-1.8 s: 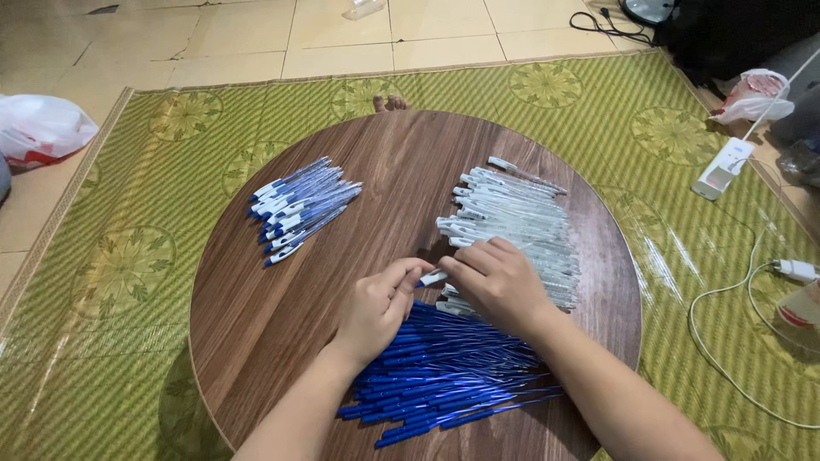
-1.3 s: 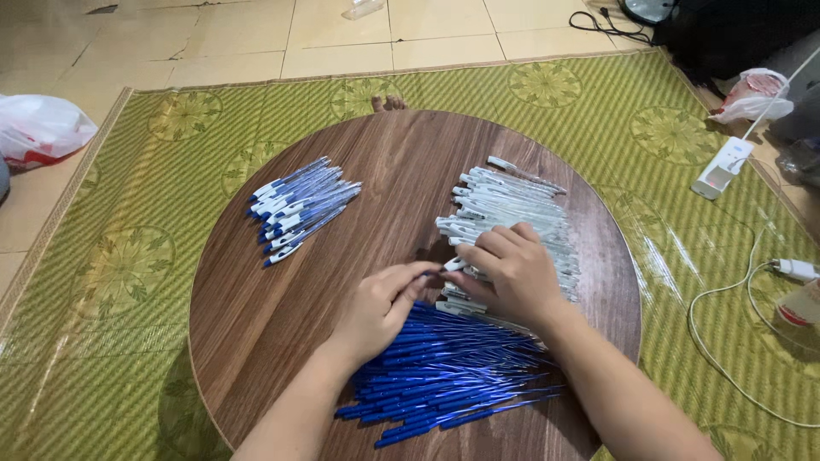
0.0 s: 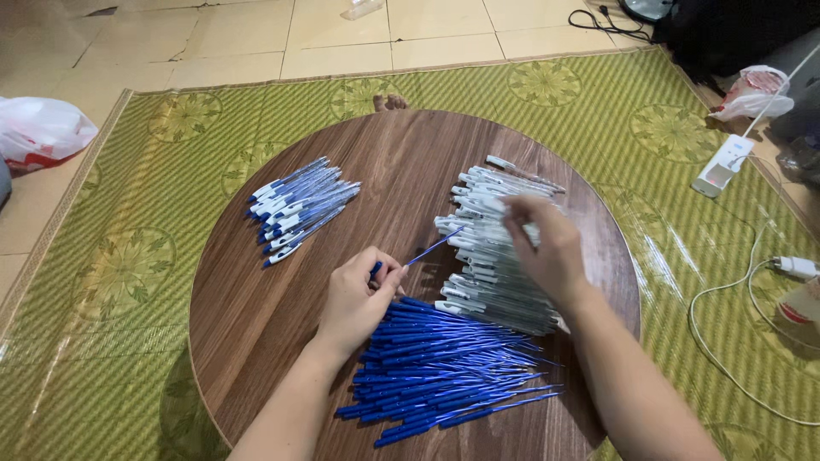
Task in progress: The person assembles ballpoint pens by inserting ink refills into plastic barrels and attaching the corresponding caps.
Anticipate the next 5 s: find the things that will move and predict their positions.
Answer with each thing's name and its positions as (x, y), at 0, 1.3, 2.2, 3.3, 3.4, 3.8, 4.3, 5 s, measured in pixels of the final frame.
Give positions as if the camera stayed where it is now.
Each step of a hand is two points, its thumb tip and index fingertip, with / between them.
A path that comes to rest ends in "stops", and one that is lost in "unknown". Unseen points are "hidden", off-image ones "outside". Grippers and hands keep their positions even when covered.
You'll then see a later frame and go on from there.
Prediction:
pile of assembled blue and white pens: (300, 209) (300, 209) (300, 209) (300, 209) (300, 209) (300, 203) (304, 215) (326, 269)
blue ink refill: (428, 250) (428, 265) (428, 275) hidden hidden hidden hidden hidden
left hand: (402, 269)/(381, 288) (386, 263)/(387, 290) (422, 278)/(428, 272) (343, 236)/(341, 227) (321, 239)/(313, 220) (340, 225)/(300, 179) (338, 233)/(312, 193) (343, 268)/(325, 267)
right hand: (501, 220)/(500, 199) (451, 272)/(438, 261) (454, 275)/(434, 269) (430, 315)/(430, 315) (428, 333)/(431, 327) (428, 324)/(429, 310) (432, 316)/(431, 300) (436, 305)/(431, 286)

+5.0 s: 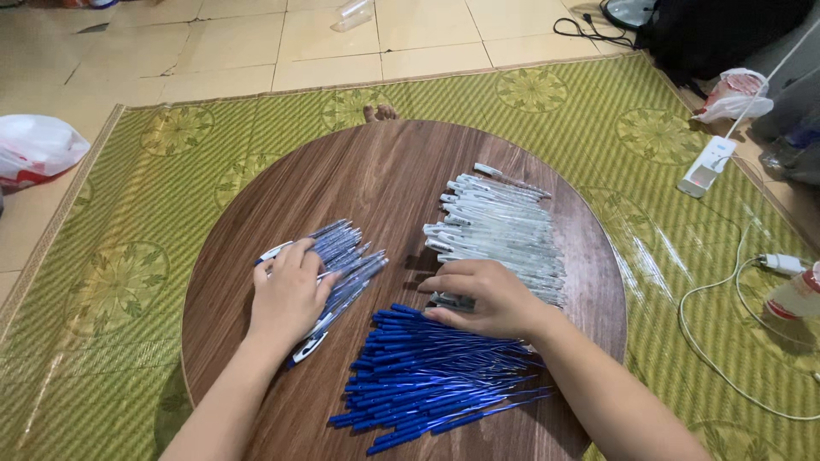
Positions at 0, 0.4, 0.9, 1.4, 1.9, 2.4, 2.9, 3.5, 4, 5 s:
clear pen barrel with white clip: hidden (396, 267) (421, 291) (425, 293) (434, 271) (454, 271) (454, 281) (453, 279) (510, 199) hidden
blue ink refill: hidden hidden hidden hidden hidden hidden hidden (427, 294) (417, 249) (405, 254)
blue pen end cap: hidden hidden (381, 304) (382, 290) (383, 277) (416, 283) (384, 277) (388, 283) (353, 268) (358, 270)
left hand: (335, 277)/(318, 276) (387, 288)/(360, 295) (377, 277)/(415, 286) (393, 299)/(417, 290) (366, 261)/(383, 303) (405, 281)/(423, 273) (406, 284)/(412, 292) (422, 301)/(408, 300) (382, 272)/(370, 286) (383, 270)/(371, 282)
right hand: (425, 310)/(420, 292) (423, 280)/(419, 257) (434, 292)/(421, 274) (431, 292)/(419, 275) (449, 270)/(433, 260) (431, 285)/(456, 262) (430, 295)/(460, 274) (430, 290)/(458, 272) (510, 212)/(506, 180) (466, 241)/(458, 229)

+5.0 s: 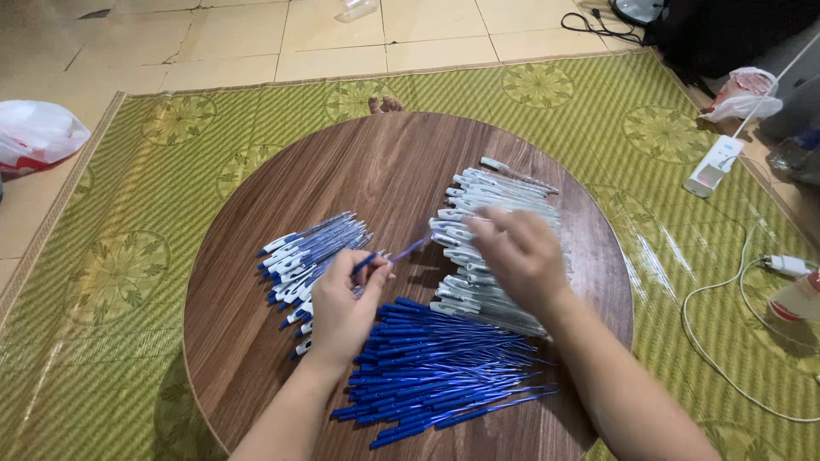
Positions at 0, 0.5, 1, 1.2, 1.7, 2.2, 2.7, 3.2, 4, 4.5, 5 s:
blue ink refill: (411, 248) (431, 264) (432, 265) (431, 267) hidden hidden hidden hidden hidden hidden hidden
blue pen end cap: (364, 264) (399, 271) (400, 271) (402, 273) hidden hidden hidden hidden hidden hidden hidden
left hand: (388, 264)/(377, 276) (396, 269)/(398, 296) (397, 269)/(397, 293) (400, 273)/(393, 291) (440, 336)/(431, 329) (426, 318)/(424, 307) (422, 309)/(421, 304) (413, 299)/(421, 292) (370, 367)/(371, 337) (387, 359)/(392, 333) (378, 350)/(362, 307)
right hand: (473, 237)/(466, 224) (456, 261)/(443, 256) (458, 261)/(444, 255) (460, 262)/(443, 258) (461, 335)/(475, 333) (485, 398)/(503, 398) (475, 409)/(488, 412) (497, 403)/(500, 383) (546, 347)/(545, 333) (538, 352)/(533, 340) (540, 350)/(503, 337)

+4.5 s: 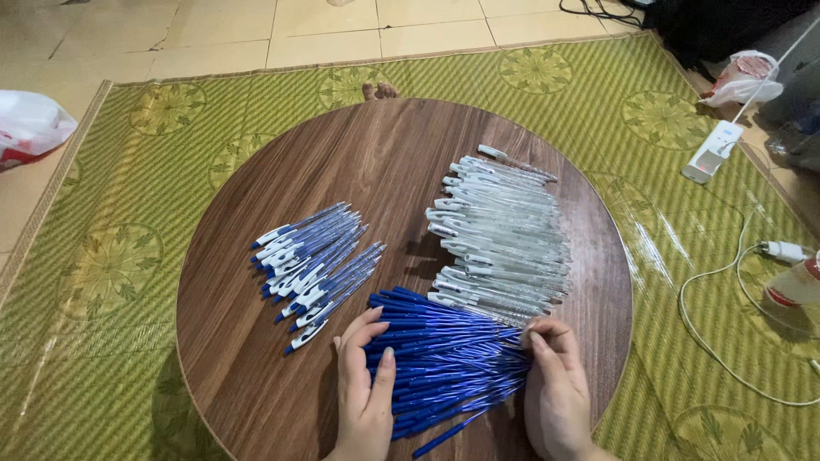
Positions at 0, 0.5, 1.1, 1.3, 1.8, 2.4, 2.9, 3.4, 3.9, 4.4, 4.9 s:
clear pen barrel with white clip: hidden hidden hidden hidden hidden hidden hidden (431, 259) (439, 277) (435, 272) (444, 266)
left hand: (385, 353)/(390, 326) (376, 344)/(359, 299) (373, 333)/(362, 287) (345, 287)/(342, 238) (363, 247)/(350, 256) (314, 229)/(308, 216) (321, 239)/(318, 232) (403, 269)/(416, 257) (403, 273)/(426, 266) (405, 259)/(394, 278) (390, 254)/(399, 243)
right hand: (538, 341)/(533, 330) (540, 341)/(503, 328) (479, 405)/(486, 375) (457, 438)/(455, 439) (422, 339)/(439, 314) (477, 222)/(485, 212) (469, 231)/(474, 212) (460, 252)/(454, 243) (444, 277)/(435, 267) (445, 275)/(435, 264) (444, 266)/(431, 245)

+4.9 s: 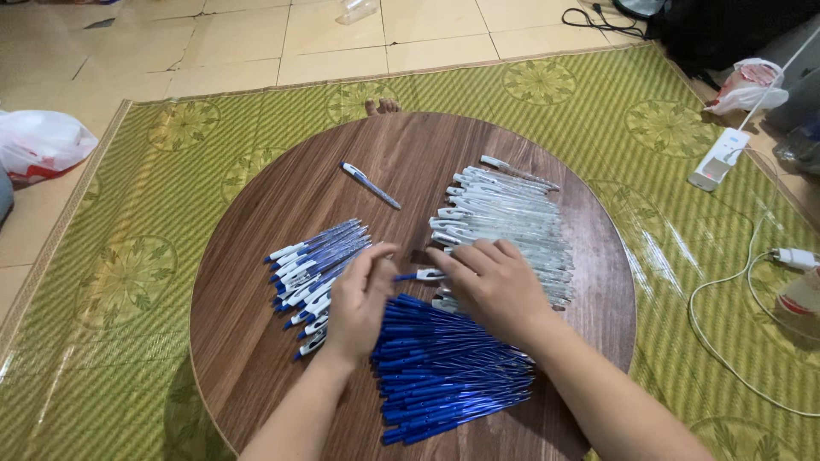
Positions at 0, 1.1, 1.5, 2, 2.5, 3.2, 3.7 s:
clear pen barrel with white clip: (445, 274) (520, 189) hidden hidden hidden hidden hidden
blue ink refill with end cap: (410, 277) (348, 224) (424, 299) hidden hidden hidden hidden
assembled blue and white pen: (370, 186) (370, 186) (370, 186) (370, 186) (365, 193) (438, 283) (413, 270)
left hand: (391, 263)/(401, 252) (344, 245)/(357, 223) (419, 304)/(424, 293) (393, 244)/(394, 228) (378, 191)/(376, 189) (445, 300)/(441, 279) (364, 263)/(402, 260)
right hand: (444, 275)/(432, 254) (529, 206)/(529, 167) (492, 220)/(490, 211) (493, 222)/(485, 208) (494, 218)/(493, 188) (448, 271)/(445, 271) (447, 274)/(437, 261)

